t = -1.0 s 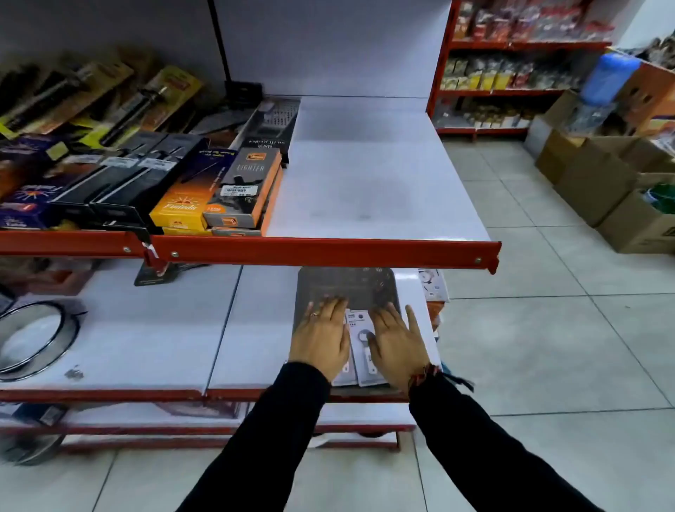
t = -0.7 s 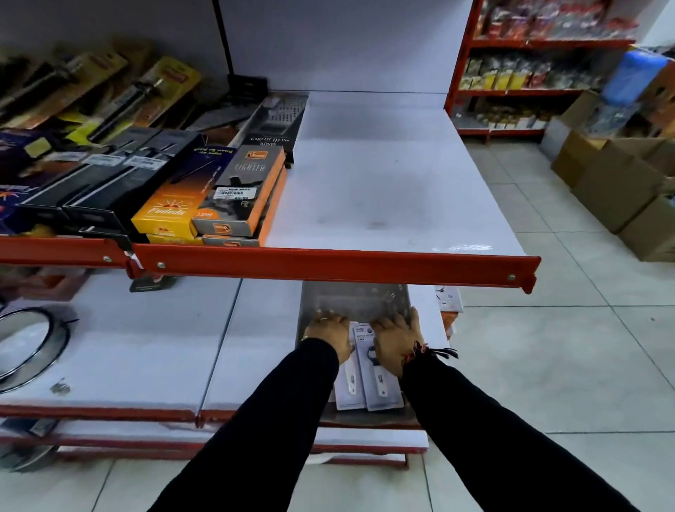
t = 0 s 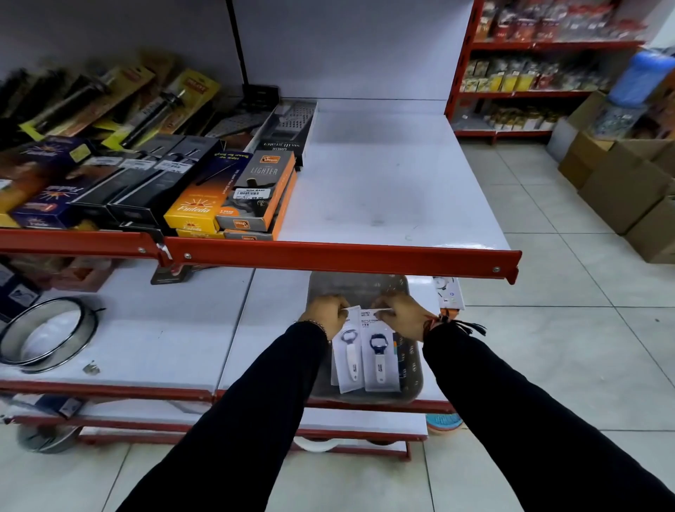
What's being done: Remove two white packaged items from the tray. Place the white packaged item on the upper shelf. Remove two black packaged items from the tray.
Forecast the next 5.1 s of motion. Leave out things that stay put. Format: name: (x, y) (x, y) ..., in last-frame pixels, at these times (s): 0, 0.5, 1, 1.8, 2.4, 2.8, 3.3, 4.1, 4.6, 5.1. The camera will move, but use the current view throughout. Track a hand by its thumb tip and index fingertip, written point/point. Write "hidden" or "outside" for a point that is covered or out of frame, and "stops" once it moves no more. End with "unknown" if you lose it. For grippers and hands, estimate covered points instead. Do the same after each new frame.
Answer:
white bottle opener pack: (349, 352) (347, 354) (349, 235) (318, 207) (321, 215) stops
white bottle opener pack: (380, 355) (394, 366) (444, 228) (363, 206) (364, 218) stops
black bottle opener pack: hidden hidden (347, 352) (347, 352) (347, 352) (347, 352) (347, 352) (347, 359) (342, 349) (355, 366)
black bottle opener pack: hidden hidden (379, 354) (379, 354) (379, 354) (379, 354) (379, 354) (380, 359) (382, 345) (439, 359)
left hand: (343, 311)/(345, 311) (347, 305)/(355, 299) (349, 153)/(360, 146) (320, 156)/(320, 163) (319, 176)/(327, 173) (355, 192)/(356, 156) (362, 322)/(364, 279) (346, 328)/(346, 313) (337, 312)/(345, 306) (359, 288)/(369, 275)
right hand: (378, 313)/(375, 309) (396, 310)/(389, 313) (463, 137)/(444, 139) (367, 162)/(360, 164) (371, 177)/(365, 171) (368, 197)/(364, 166) (395, 324)/(389, 297) (378, 327)/(380, 313) (390, 313)/(383, 308) (455, 289)/(435, 280)

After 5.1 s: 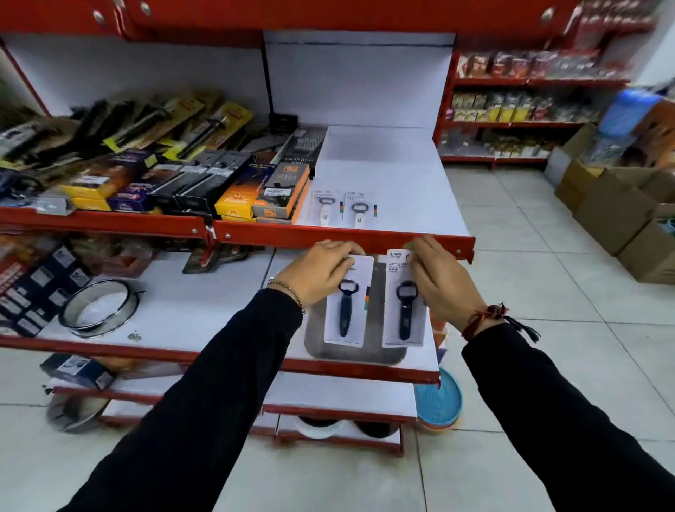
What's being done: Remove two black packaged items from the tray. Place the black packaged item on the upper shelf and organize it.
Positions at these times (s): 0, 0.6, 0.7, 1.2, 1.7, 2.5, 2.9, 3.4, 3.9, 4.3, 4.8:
black bottle opener pack: (347, 301) (409, 170) (409, 179) (397, 212) stops
black bottle opener pack: (405, 300) (463, 164) (456, 169) (442, 206) stops
left hand: (352, 253)/(360, 248) (404, 128)/(411, 129) (404, 140)/(409, 141) (393, 185)/(396, 190) (371, 180)/(372, 175) (329, 224)/(332, 194) (332, 224)/(331, 197) (337, 221)/(333, 191) (403, 215)/(395, 191) (411, 226)/(403, 205) (406, 224)/(400, 203)
right hand: (416, 252)/(405, 249) (469, 127)/(459, 121) (458, 138)/(447, 134) (434, 185)/(426, 188) (418, 184)/(412, 181) (360, 223)/(363, 200) (358, 223)/(363, 201) (359, 221)/(363, 199) (425, 213)/(426, 194) (432, 223)/(433, 206) (425, 223)/(427, 206)

